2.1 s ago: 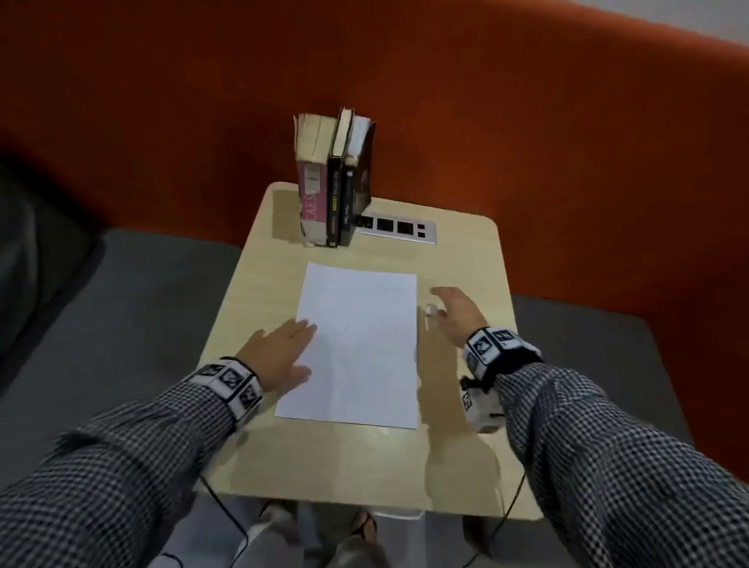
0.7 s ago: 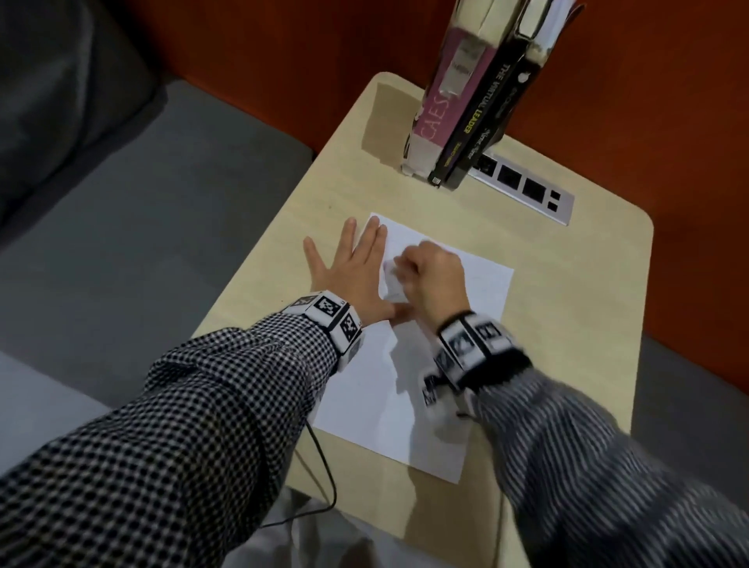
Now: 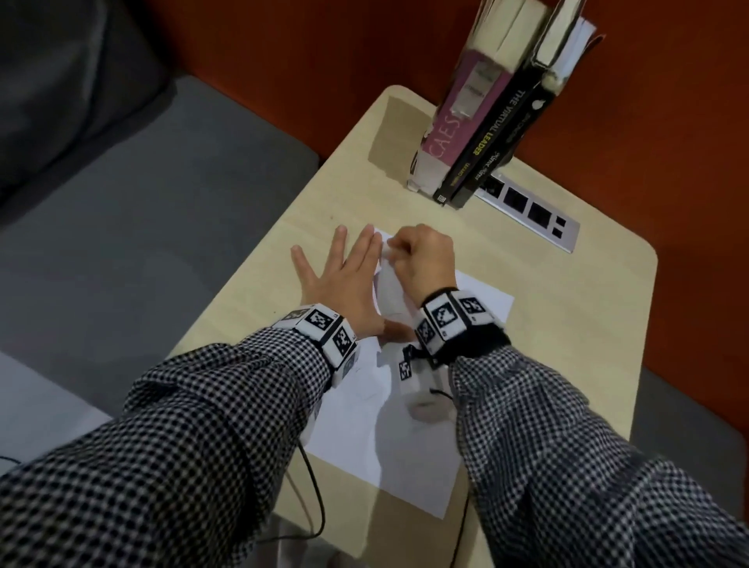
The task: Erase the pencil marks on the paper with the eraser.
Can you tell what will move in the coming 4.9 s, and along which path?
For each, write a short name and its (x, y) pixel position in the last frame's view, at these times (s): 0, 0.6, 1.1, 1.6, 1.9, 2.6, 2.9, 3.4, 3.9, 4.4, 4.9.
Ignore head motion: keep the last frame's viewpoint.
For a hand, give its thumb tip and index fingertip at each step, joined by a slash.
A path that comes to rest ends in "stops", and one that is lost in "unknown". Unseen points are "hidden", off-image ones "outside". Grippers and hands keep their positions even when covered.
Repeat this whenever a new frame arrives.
small white eraser: (386, 249) (383, 258) (388, 272) (397, 279) (401, 260) (404, 286) (408, 297) (412, 267) (410, 301) (415, 306) (422, 262)
left hand: (417, 330)/(376, 230) (410, 318)/(375, 229) (417, 329)/(375, 229) (421, 335)/(378, 231) (421, 332)/(386, 232) (427, 338)/(393, 240) (427, 339)/(392, 241) (428, 342)/(393, 240) (429, 340)/(394, 239) (429, 326)/(406, 248) (440, 341)/(411, 250)
right hand: (390, 249)/(391, 254) (385, 258)/(386, 266) (392, 271)/(393, 275) (402, 278)/(405, 286) (404, 257)/(404, 262) (406, 285)/(410, 291) (409, 298)/(414, 311) (417, 268)/(418, 273) (415, 299)/(419, 308) (418, 303)/(422, 312) (425, 263)/(423, 265)

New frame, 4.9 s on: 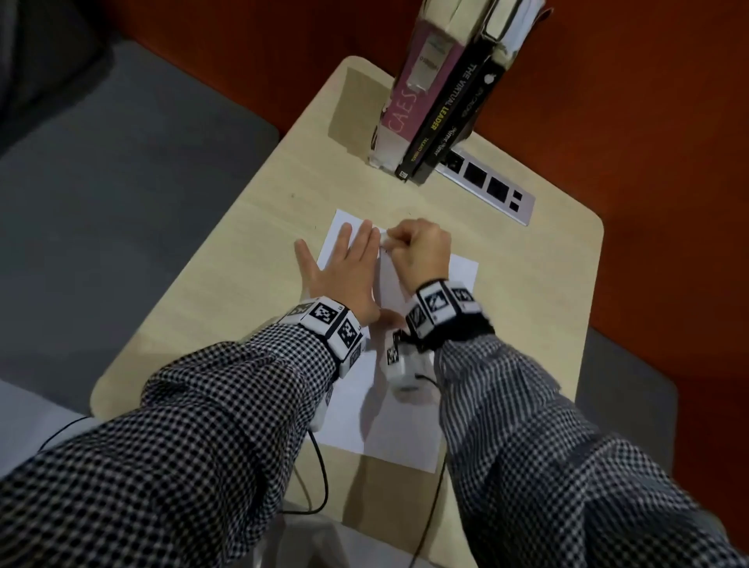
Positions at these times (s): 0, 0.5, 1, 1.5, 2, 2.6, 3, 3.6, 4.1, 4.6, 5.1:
small white eraser: (385, 239) (384, 278) (396, 252) (391, 269) (384, 286) (363, 303) (361, 298) (355, 295) (347, 335) (369, 306) (378, 303)
left hand: (404, 315)/(374, 227) (399, 311)/(373, 228) (404, 319)/(374, 229) (404, 319)/(374, 229) (380, 347)/(366, 247) (377, 350)/(370, 249) (380, 354)/(372, 248) (360, 375)/(349, 265) (360, 374)/(348, 265) (359, 372)/(348, 263) (388, 372)/(370, 270)
right hand: (388, 240)/(386, 241) (385, 276)/(388, 284) (398, 250)/(398, 255) (393, 269)/(393, 274) (392, 285)/(391, 290) (368, 303)/(368, 311) (369, 296)/(363, 299) (362, 296)/(364, 307) (350, 339)/(354, 352) (375, 305)/(373, 309) (382, 303)/(384, 309)

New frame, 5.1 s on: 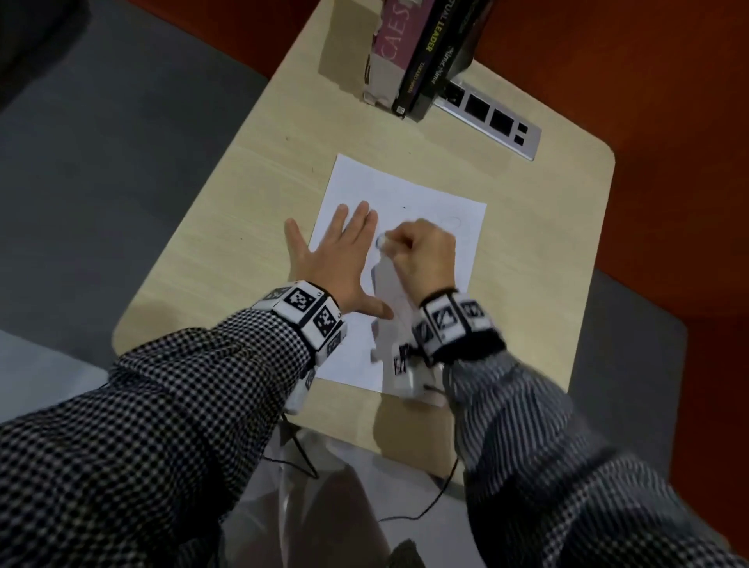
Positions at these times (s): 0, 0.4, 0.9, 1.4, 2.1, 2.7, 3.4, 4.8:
small white eraser: (382, 242) (385, 236) (385, 254) (369, 278) (368, 283) (368, 285) (367, 275) (347, 313)
left hand: (394, 310)/(371, 210) (395, 311)/(371, 209) (395, 310)/(370, 210) (378, 284)/(372, 208) (377, 290)/(372, 210) (381, 285)/(371, 208) (368, 277)/(373, 205) (356, 353)/(353, 236)
right hand: (386, 242)/(388, 249) (394, 238)/(394, 246) (398, 257)/(396, 262) (378, 281)/(375, 287) (378, 286)/(374, 292) (376, 296)/(374, 303) (376, 281)/(365, 278) (350, 314)/(356, 325)

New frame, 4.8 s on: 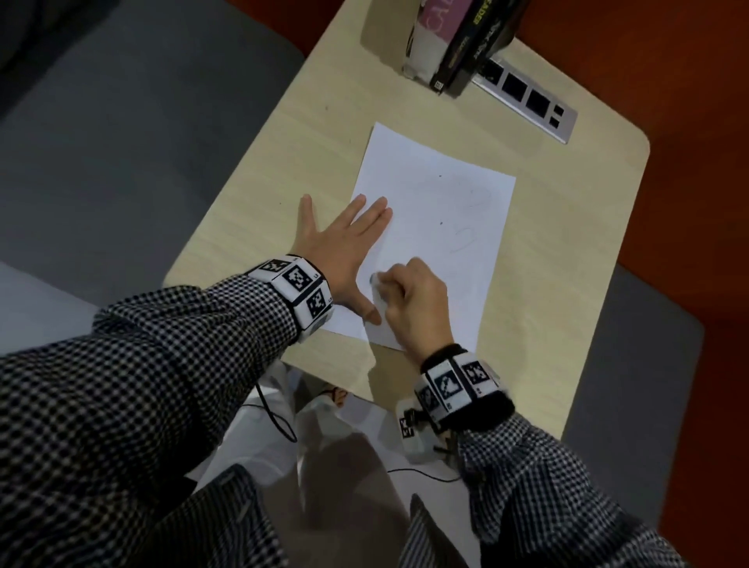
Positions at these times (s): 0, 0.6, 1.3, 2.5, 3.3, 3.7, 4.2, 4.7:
small white eraser: (377, 280) (364, 277) (366, 250) (381, 312) (389, 273) (398, 270) (389, 283) (401, 276)
left hand: (383, 320)/(385, 207) (372, 320)/(370, 211) (371, 319)/(370, 211) (387, 336)/(387, 227) (387, 336)/(388, 225) (389, 336)/(390, 226) (402, 313)/(392, 220) (406, 323)/(393, 222)
right hand: (381, 280)/(385, 292) (370, 275)/(376, 290) (377, 253)/(376, 264) (385, 314)/(394, 330) (401, 277)/(399, 285) (412, 270)/(405, 275) (399, 280)/(399, 290) (408, 279)/(408, 286)

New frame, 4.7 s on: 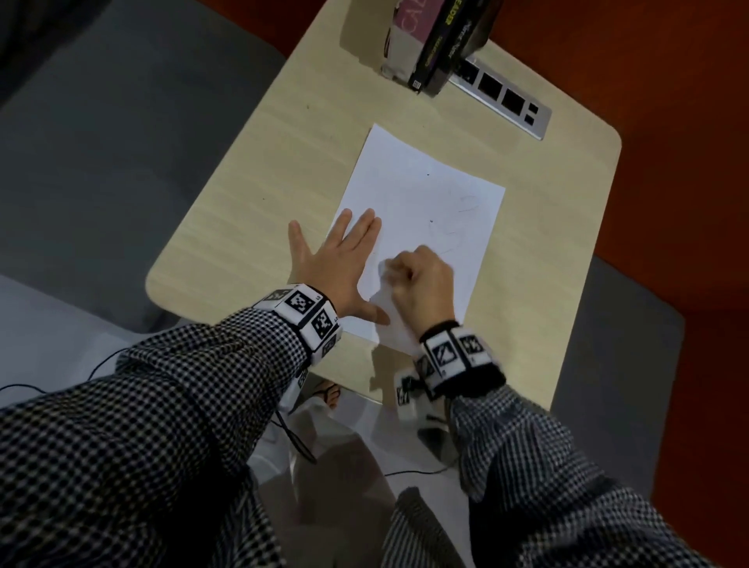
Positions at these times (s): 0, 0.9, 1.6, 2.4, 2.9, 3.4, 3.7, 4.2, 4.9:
small white eraser: (384, 269) (375, 268) (376, 262) (392, 255) (389, 290) (389, 245) (389, 256) (392, 269) (430, 290)
left hand: (390, 315)/(375, 217) (386, 310)/(376, 218) (390, 317)/(377, 218) (405, 315)/(381, 219) (401, 310)/(381, 217) (400, 314)/(382, 220) (401, 313)/(383, 219) (404, 314)/(383, 219) (432, 345)/(423, 243)
right hand: (390, 272)/(391, 278) (383, 268)/(384, 279) (383, 261)/(386, 271) (404, 253)/(399, 259) (396, 294)/(400, 306) (394, 244)/(392, 252) (394, 254)/(393, 261) (398, 268)/(400, 283) (438, 288)/(431, 294)

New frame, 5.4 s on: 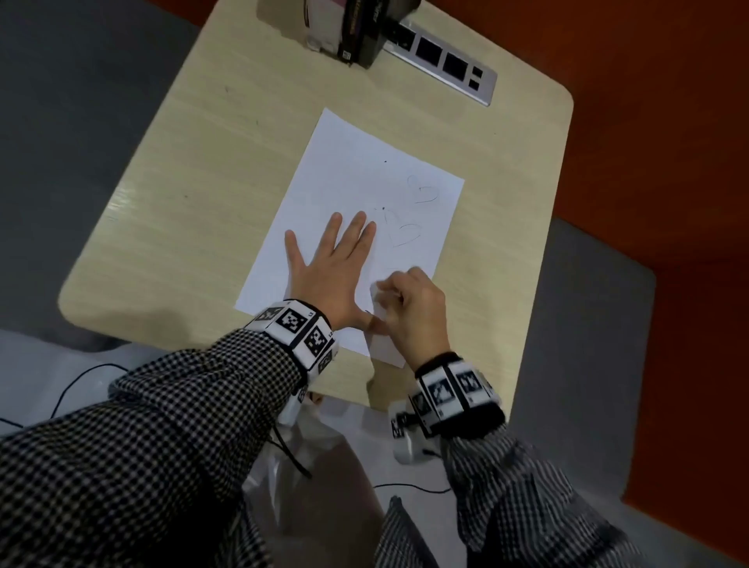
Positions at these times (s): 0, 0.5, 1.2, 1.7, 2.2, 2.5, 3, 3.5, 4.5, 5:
small white eraser: (376, 290) (371, 270) (377, 257) (368, 275) (367, 267) (370, 266) (385, 253) (384, 276) (389, 275) (391, 290)
left hand: (388, 323)/(370, 221) (389, 324)/(371, 220) (391, 326)/(369, 220) (381, 316)/(365, 217) (376, 310)/(365, 215) (383, 316)/(365, 215) (401, 326)/(382, 219) stops
right hand: (384, 293)/(383, 296) (380, 272)/(382, 282) (386, 260)/(387, 270) (375, 275)/(375, 284) (374, 266)/(375, 274) (378, 268)/(379, 277) (393, 251)/(392, 256) (390, 276)/(394, 290) (396, 274)/(393, 277) (397, 288)/(399, 302)

